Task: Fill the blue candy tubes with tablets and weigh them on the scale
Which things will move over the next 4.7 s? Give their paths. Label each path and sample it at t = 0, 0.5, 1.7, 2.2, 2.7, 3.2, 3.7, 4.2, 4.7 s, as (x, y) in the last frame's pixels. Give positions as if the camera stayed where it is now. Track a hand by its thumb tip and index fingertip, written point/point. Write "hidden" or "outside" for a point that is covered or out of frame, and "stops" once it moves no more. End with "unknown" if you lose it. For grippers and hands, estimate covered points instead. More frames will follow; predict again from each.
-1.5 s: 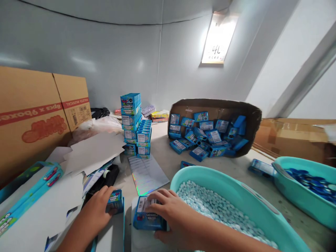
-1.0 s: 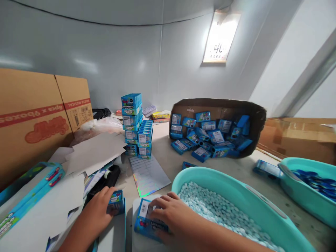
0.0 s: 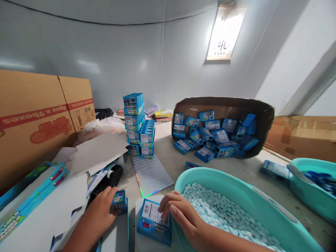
right hand: (172, 206)/(162, 221) (174, 209)/(163, 225) (157, 225)/(162, 232) (156, 238)/(157, 229) (156, 238)/(157, 228) (158, 235)/(158, 228) (156, 229)/(158, 229) stops

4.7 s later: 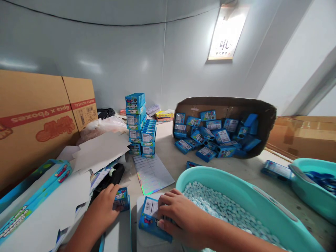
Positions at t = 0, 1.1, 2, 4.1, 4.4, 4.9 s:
blue candy box with round opening: (155, 219) (155, 219) (156, 218) (202, 183) (202, 183) (197, 183)
left hand: (115, 206)/(121, 192) (114, 206)/(121, 190) (114, 205)/(120, 190) (218, 205)/(192, 173) (219, 204)/(191, 173) (214, 199)/(188, 167)
right hand: (158, 225)/(159, 225) (158, 225)/(159, 223) (164, 206)/(163, 202) unknown

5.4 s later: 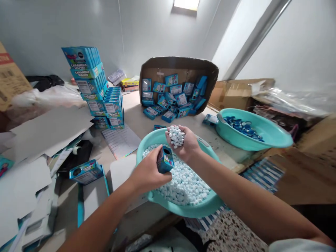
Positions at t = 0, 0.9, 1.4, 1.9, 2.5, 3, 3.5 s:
handful of white tablets: (176, 136) (177, 139) (174, 141) (172, 142) (168, 150) hidden hidden
left hand: (168, 174)/(166, 146) (176, 178)/(167, 147) (176, 180)/(166, 146) (174, 177)/(166, 144) (172, 177)/(165, 146) (172, 171)/(159, 141) (171, 171)/(159, 141)
right hand: (176, 127)/(175, 124) (178, 125)/(179, 129) (175, 126)/(175, 131) (172, 129)/(168, 131) (170, 131)/(166, 133) (162, 137)/(160, 139) (161, 149)/(161, 147)

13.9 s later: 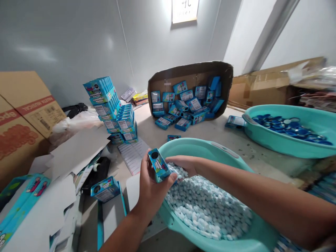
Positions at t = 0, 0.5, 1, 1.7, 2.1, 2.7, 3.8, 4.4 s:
blue candy box with round opening: (158, 166) (173, 171) (176, 173) (177, 174) (176, 176) (176, 174) (171, 169) (169, 169)
handful of white tablets: (177, 172) (175, 153) (178, 142) (175, 150) (173, 155) (169, 161) hidden hidden
left hand: (174, 172)/(150, 151) (186, 185)/(166, 153) (190, 189)/(172, 154) (188, 189)/(173, 154) (188, 190)/(174, 156) (187, 189)/(172, 155) (185, 183)/(162, 152) (184, 181)/(160, 151)
right hand: (161, 162)/(163, 171) (170, 141)/(169, 146) (176, 129)/(172, 133) unknown

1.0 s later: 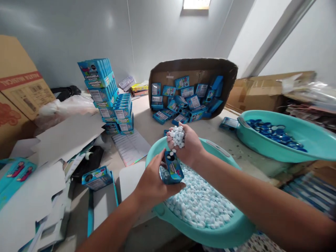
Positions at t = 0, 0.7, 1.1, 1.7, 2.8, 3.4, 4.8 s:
blue candy box with round opening: (172, 167) (173, 168) (172, 170) (171, 168) (167, 163) (166, 163) (154, 156)
handful of white tablets: (177, 137) (174, 145) (172, 150) (168, 156) hidden hidden hidden
left hand: (185, 184)/(170, 148) (183, 184)/(171, 148) (183, 184)/(172, 150) (182, 183)/(170, 149) (180, 177)/(160, 145) (179, 176)/(158, 145) (163, 172)/(149, 138)

